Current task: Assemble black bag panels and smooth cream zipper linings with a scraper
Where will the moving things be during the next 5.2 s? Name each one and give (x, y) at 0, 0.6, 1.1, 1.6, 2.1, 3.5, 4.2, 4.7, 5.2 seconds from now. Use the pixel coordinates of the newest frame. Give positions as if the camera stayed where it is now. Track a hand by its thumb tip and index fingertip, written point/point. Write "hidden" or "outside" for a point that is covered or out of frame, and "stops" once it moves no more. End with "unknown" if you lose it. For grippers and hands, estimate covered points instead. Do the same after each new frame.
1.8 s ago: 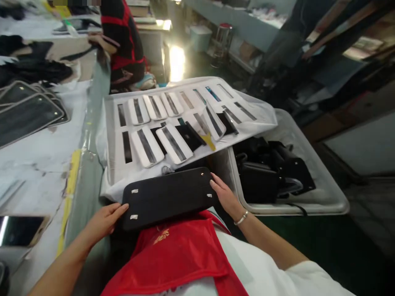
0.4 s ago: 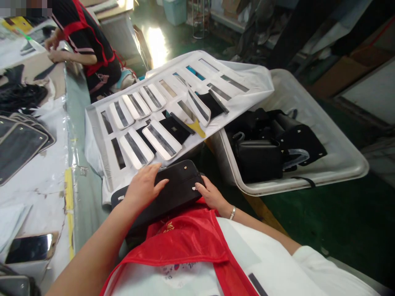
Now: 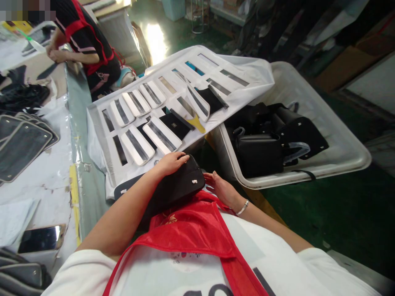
black bag with metal studs: (168, 189) (167, 188) (171, 192) (159, 188) (148, 190) (140, 196) (131, 212) outside outside
left hand: (189, 157)/(187, 159) (185, 159)/(191, 158) (162, 175)/(165, 163) (116, 193)/(112, 197) (113, 190)/(105, 203) (142, 151)/(155, 149) (85, 161)/(107, 181) unknown
right hand: (213, 172)/(202, 176) (198, 176)/(195, 170) (181, 159)/(182, 157) (177, 159)/(182, 159) unknown

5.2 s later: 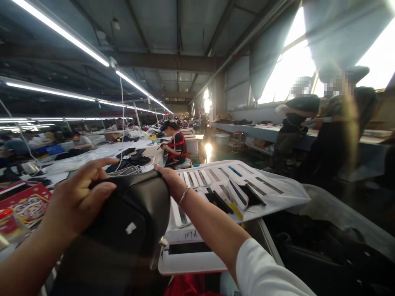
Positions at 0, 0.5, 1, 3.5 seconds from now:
black bag with metal studs: (117, 234) (191, 246) (194, 241) (207, 240)
right hand: (154, 165)/(154, 172) (211, 171)/(213, 182) (199, 203)/(209, 209) (211, 210)/(221, 221)

